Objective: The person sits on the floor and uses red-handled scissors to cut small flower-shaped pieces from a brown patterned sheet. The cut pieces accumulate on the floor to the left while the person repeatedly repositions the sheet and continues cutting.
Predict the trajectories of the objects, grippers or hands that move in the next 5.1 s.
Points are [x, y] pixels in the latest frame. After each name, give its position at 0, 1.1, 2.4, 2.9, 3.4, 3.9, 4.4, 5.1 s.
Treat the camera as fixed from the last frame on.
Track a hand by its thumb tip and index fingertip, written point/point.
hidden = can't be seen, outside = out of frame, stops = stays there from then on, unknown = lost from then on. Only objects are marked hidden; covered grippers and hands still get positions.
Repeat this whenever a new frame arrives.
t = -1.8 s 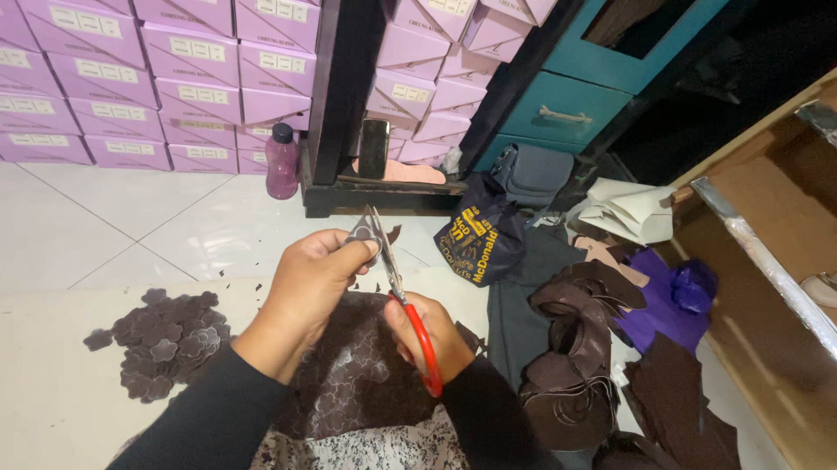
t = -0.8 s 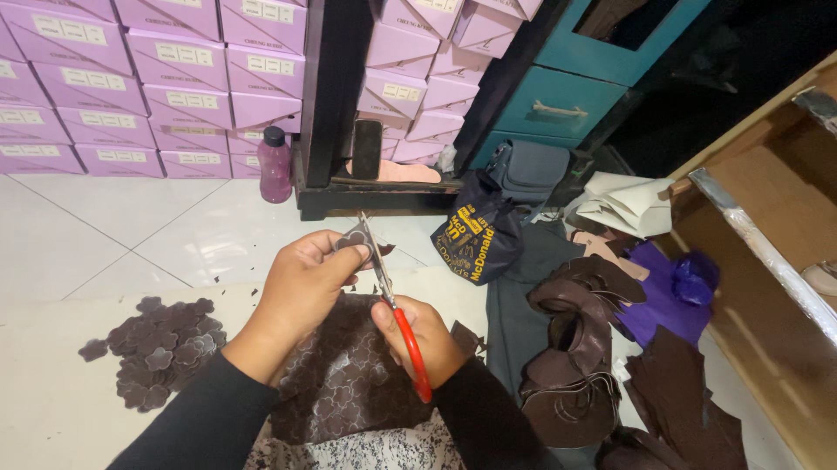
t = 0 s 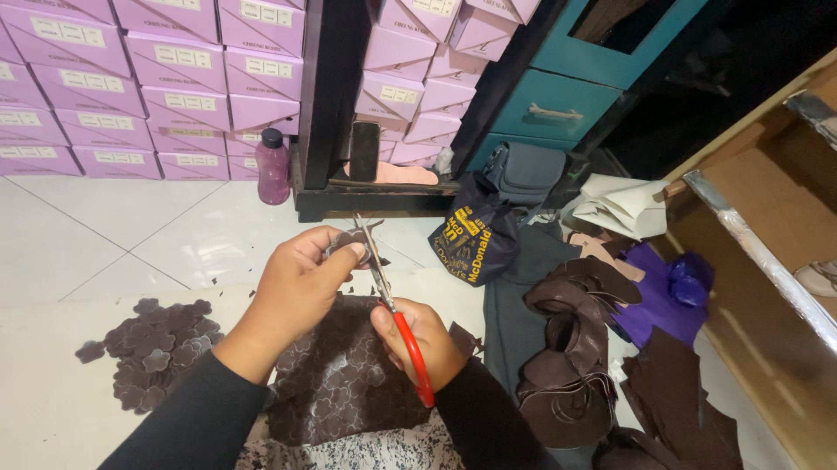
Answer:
red-handled scissors: [392, 307] [393, 310] [388, 295] [375, 294] [367, 290] stops
small brown flower-shaped piece: [353, 244] [354, 249] [351, 252] [343, 252] [338, 244] stops
left hand: [359, 250]/[366, 254] [357, 255]/[366, 260] [359, 258]/[358, 258] [347, 254]/[350, 264] [340, 244]/[343, 253] stops
right hand: [380, 310]/[385, 336] [381, 315]/[385, 338] [376, 309]/[378, 322] [366, 303]/[363, 326] [356, 294]/[356, 320] [350, 296]/[364, 326] [356, 296]/[372, 328] [353, 300]/[358, 320]

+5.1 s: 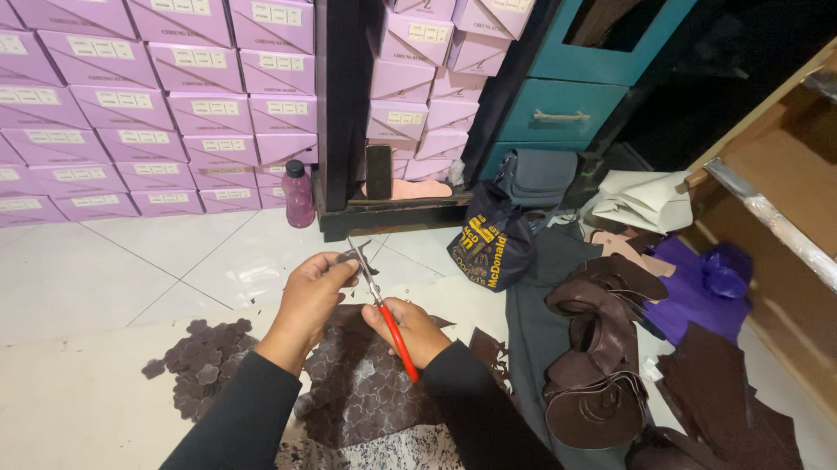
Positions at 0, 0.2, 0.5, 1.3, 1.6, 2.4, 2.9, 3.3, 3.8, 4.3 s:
right hand: [367, 309]/[375, 327] [367, 310]/[380, 328] [367, 312]/[381, 321] [375, 299]/[373, 322] [375, 295]/[379, 321] [363, 295]/[373, 323] [359, 302]/[376, 327] [366, 298]/[382, 327] stops

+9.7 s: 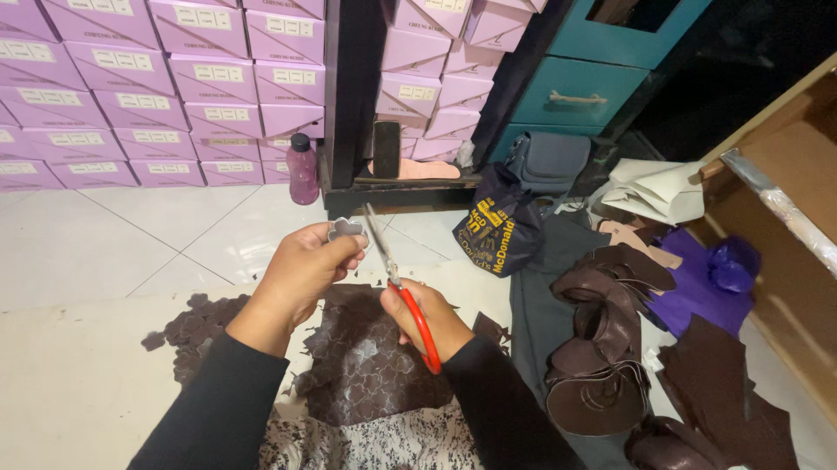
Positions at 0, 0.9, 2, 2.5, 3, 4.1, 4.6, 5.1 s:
red-handled scissors: [399, 285] [396, 290] [389, 283] [400, 273] [412, 275] [459, 303] [464, 310] [450, 277]
small brown flower-shaped piece: [348, 232] [348, 236] [361, 230] [359, 229] [222, 274] hidden hidden hidden
brown flower-patterned strip: hidden hidden hidden hidden [324, 367] [357, 343] [367, 347] [406, 302]
left hand: [357, 239]/[363, 242] [360, 244]/[364, 251] [369, 235]/[370, 238] [365, 236]/[368, 234] [224, 277]/[213, 283] [370, 361]/[358, 343] [371, 354]/[364, 348] [390, 280]/[387, 287]
right hand: [384, 293]/[389, 311] [381, 295]/[402, 318] [372, 282]/[382, 314] [391, 267]/[388, 304] [404, 272]/[406, 305] [438, 320]/[455, 328] [446, 328]/[464, 337] [430, 292]/[440, 302]

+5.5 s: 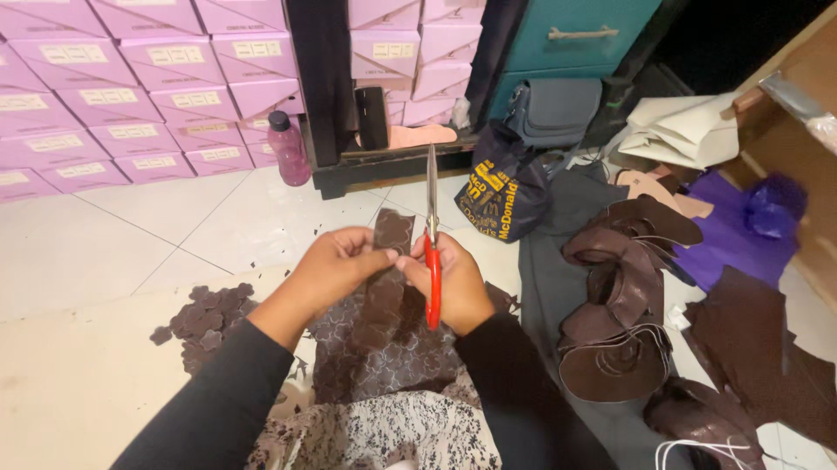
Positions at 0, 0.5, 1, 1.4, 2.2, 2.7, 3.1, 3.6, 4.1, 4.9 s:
red-handled scissors: [432, 238] [427, 249] [429, 243] [420, 245] [451, 228] [460, 230] [456, 228] [434, 237] [404, 266] [388, 276]
brown flower-patterned strip: [385, 277] [350, 243] [319, 211] [320, 234] [363, 237] [322, 236] [312, 235] [362, 260] [297, 254] [298, 249]
left hand: [388, 252]/[390, 258] [341, 216]/[351, 230] [358, 238]/[360, 236] [327, 216]/[335, 200] [367, 251]/[362, 255] [369, 237]/[380, 245] [368, 246]/[375, 260] [381, 272]/[372, 240] [339, 220]/[344, 214] [346, 230]/[336, 209]
right hand: [402, 264]/[415, 259] [399, 276]/[409, 266] [396, 267]/[405, 260] [391, 273]/[400, 264] [410, 240]/[427, 238] [413, 242]/[411, 231] [413, 242]/[426, 239] [401, 256]/[412, 247] [382, 280]/[392, 284] [371, 279]/[387, 302]

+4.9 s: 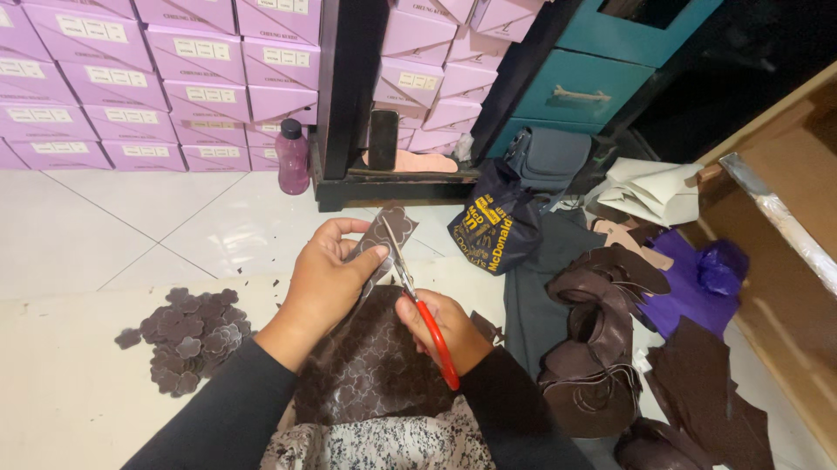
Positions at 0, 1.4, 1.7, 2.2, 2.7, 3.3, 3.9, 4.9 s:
red-handled scissors: [416, 300] [415, 304] [419, 311] [422, 305] [418, 312] [417, 322] [418, 318] [412, 313]
brown flower-patterned strip: [364, 268] [353, 258] [355, 261] [366, 269] [368, 262] [361, 272] [374, 282] [370, 275]
left hand: [382, 251]/[371, 229] [377, 264]/[363, 216] [377, 271]/[364, 216] [381, 259]/[386, 262] [377, 269]/[376, 276] [371, 284]/[367, 291] [371, 277]/[374, 286] [366, 267]/[368, 277]
right hand: [400, 302]/[410, 326] [399, 305]/[409, 330] [402, 314]/[409, 336] [406, 307]/[416, 334] [404, 314]/[414, 340] [403, 329]/[419, 351] [407, 327]/[419, 347] [400, 315]/[418, 348]

